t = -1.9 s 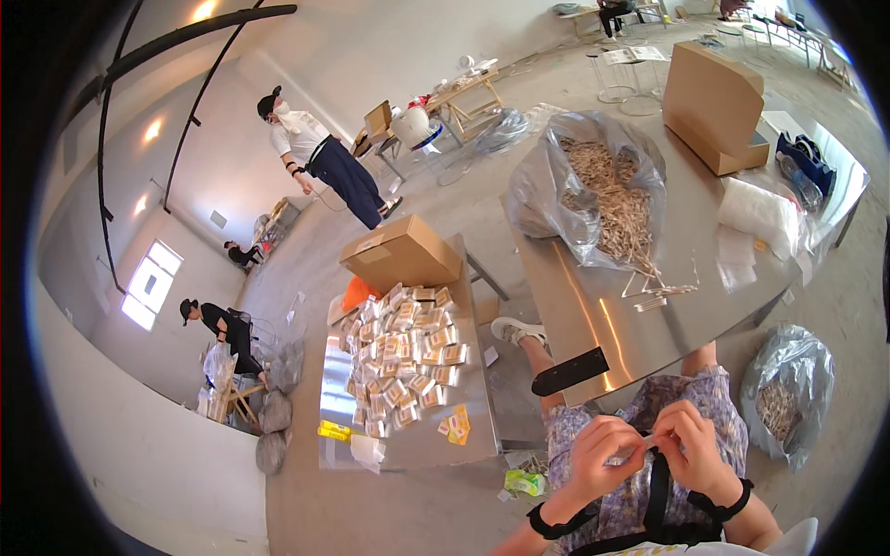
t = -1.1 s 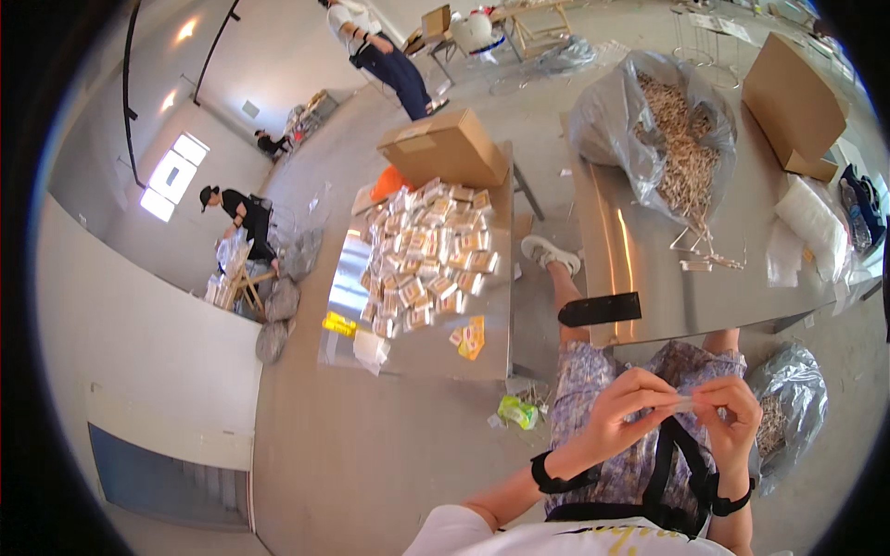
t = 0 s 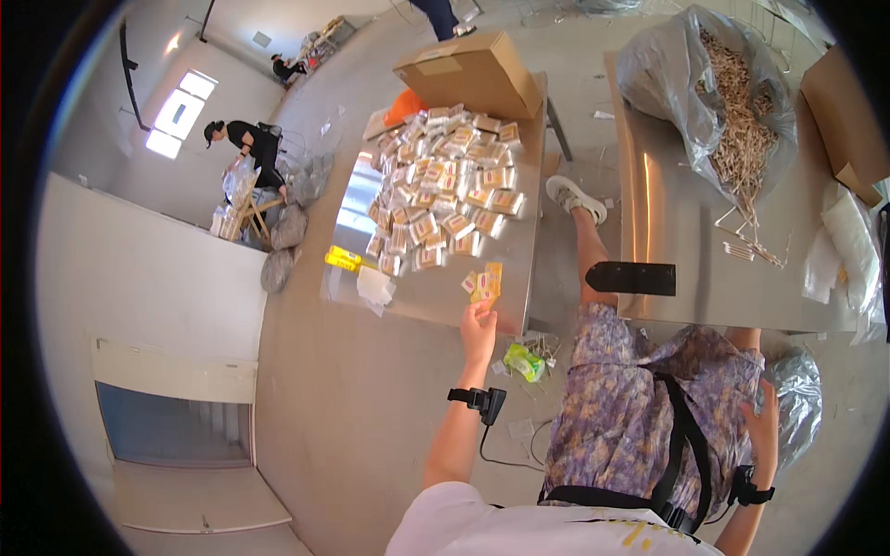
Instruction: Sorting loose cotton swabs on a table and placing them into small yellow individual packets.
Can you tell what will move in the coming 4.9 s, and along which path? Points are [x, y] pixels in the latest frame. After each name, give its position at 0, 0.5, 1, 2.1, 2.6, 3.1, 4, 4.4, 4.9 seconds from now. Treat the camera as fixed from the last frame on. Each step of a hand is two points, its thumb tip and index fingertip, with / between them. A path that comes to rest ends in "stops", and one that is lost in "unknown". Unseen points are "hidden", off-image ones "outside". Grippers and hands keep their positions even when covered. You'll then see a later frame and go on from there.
small clear plastic bag: hidden hidden hidden [806, 265] [815, 269] [780, 267] [698, 322] [684, 360] [680, 359]
left hand: [492, 309]/[483, 299] [439, 313]/[430, 303] [544, 330]/[544, 307] [619, 391]/[627, 380] [647, 380]/[656, 369] [654, 391]/[661, 380] [668, 333]/[674, 337] [679, 362]/[678, 367] [679, 380]/[672, 383]
right hand: [745, 408]/[763, 380] [731, 406]/[750, 380] [736, 393]/[750, 377] [797, 279]/[805, 263] [806, 282]/[815, 268] [807, 279]/[808, 270] [707, 371]/[706, 340] [680, 383]/[688, 362] [688, 373]/[687, 367]

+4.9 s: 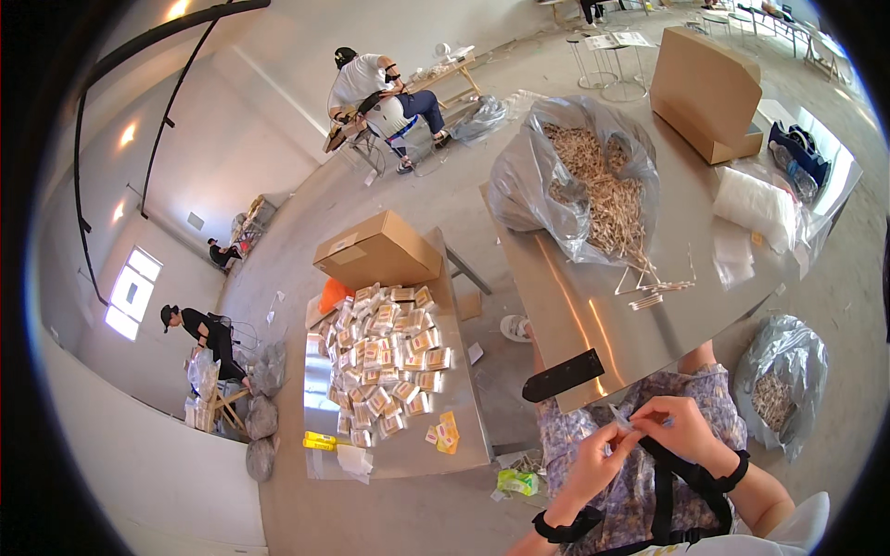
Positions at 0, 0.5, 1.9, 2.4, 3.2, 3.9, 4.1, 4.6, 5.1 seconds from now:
small clear plastic bag: [620, 420] [619, 436] [532, 390] [544, 381] stops
bunch of cotton swabs: [645, 300] [645, 300] [645, 300] [645, 300] [645, 300] [649, 307] [648, 309] [637, 316] [636, 319]
left hand: [634, 433]/[631, 439] [635, 444]/[614, 399] [544, 406]/[524, 376] [559, 405]/[542, 363] [629, 322]/[620, 288] [630, 327]/[633, 312] [634, 333]/[635, 317] [613, 344]/[619, 336] [621, 348]/[620, 342]
right hand: [637, 424]/[635, 420] [632, 436]/[633, 426] [646, 434]/[644, 421] [657, 401]/[655, 388] [665, 313]/[660, 307] [663, 321]/[656, 314] [662, 320]/[656, 312] [673, 303]/[671, 300] [647, 339]/[642, 329]

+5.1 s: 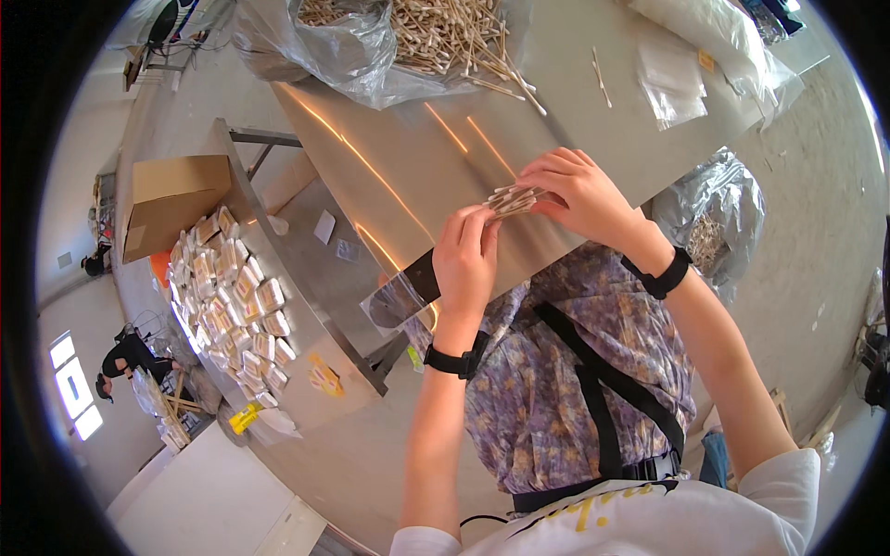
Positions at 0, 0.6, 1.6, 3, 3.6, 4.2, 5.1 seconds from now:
bunch of cotton swabs: [510, 200] [502, 204] [519, 198] [500, 159] [502, 160] [498, 199] [498, 203]
left hand: [495, 222]/[490, 214] [479, 223]/[475, 216] [561, 218]/[502, 177] [553, 197]/[486, 154] [555, 185]/[489, 133] [428, 223]/[398, 199] [434, 202]/[425, 169]
right hand: [535, 202]/[524, 188] [535, 205]/[526, 194] [594, 103]/[590, 85] [566, 156]/[557, 149] [566, 163]/[559, 158] [566, 135]/[551, 120] [536, 149]/[514, 132]

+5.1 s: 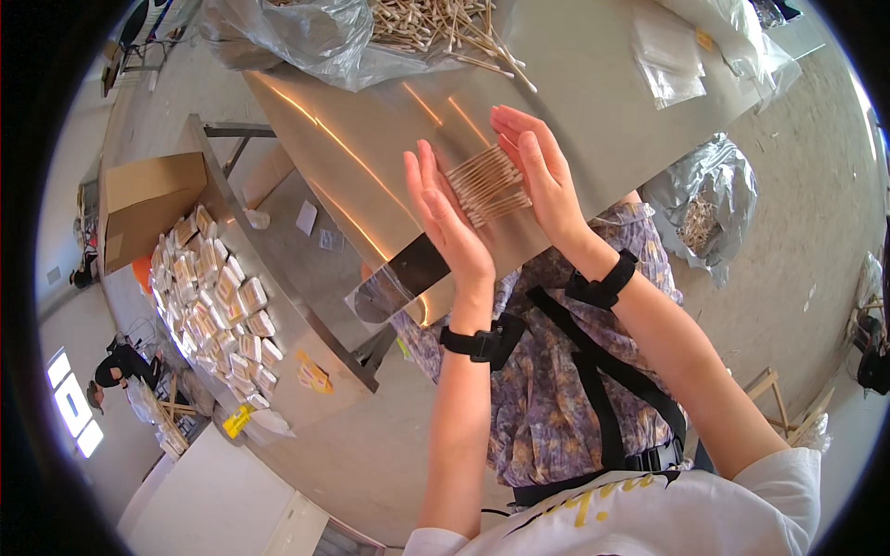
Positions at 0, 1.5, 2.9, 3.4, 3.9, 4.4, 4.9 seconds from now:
left hand: [419, 186]/[408, 151] [437, 191]/[430, 187] [498, 196]/[486, 182] [449, 158]/[450, 149] [419, 199]/[399, 170] [453, 199]/[410, 167] [548, 205]/[480, 158]
right hand: [529, 127]/[504, 108] [518, 152]/[519, 124] [578, 167]/[561, 160] [737, 234]/[744, 211] [572, 124]/[548, 107] [556, 127]/[534, 103] [542, 178]/[540, 186]

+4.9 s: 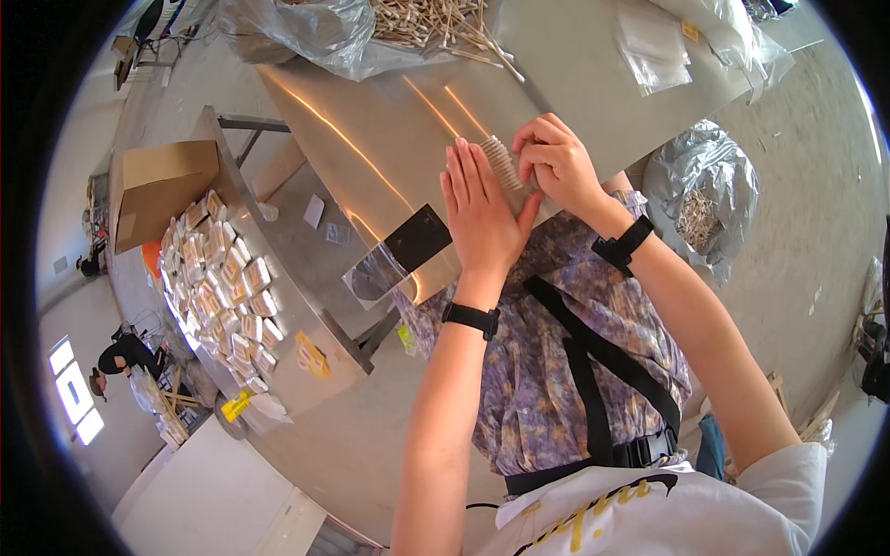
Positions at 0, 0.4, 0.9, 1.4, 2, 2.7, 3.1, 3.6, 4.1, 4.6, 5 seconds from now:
bunch of cotton swabs: [492, 168] hidden hidden hidden hidden [492, 170] [494, 171] [504, 178] [494, 182] [469, 196] [438, 228]
pair of cotton swabs: hidden hidden hidden hidden hidden hidden hidden [497, 147] [490, 100] stops
right hand: [532, 165]/[530, 172] [535, 164]/[529, 172] [534, 158]/[524, 167] [535, 155]/[525, 164] [534, 152]/[521, 155] [530, 147]/[516, 144] [524, 147]/[510, 143] [519, 151]/[493, 145] [521, 123]/[504, 96] [462, 164]/[441, 127] [418, 197]/[396, 167]

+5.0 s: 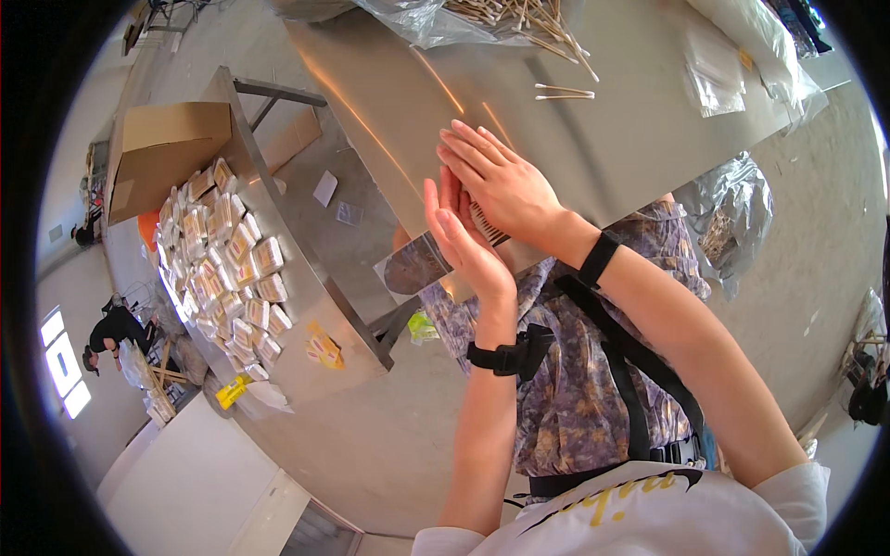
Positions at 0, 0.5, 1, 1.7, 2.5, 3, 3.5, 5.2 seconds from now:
bunch of cotton swabs: [494, 220] [490, 219] [487, 219] [461, 236] [432, 255] stops
yellow paper label: hidden hidden hidden hidden hidden [323, 337] [319, 340] [434, 311]
left hand: [430, 211]/[425, 174] [462, 201]/[440, 170] [426, 226]/[414, 189] [431, 282]/[409, 222] [454, 272]/[429, 227] [317, 332]/[301, 331] [328, 338]/[320, 347] [420, 321]/[407, 319]

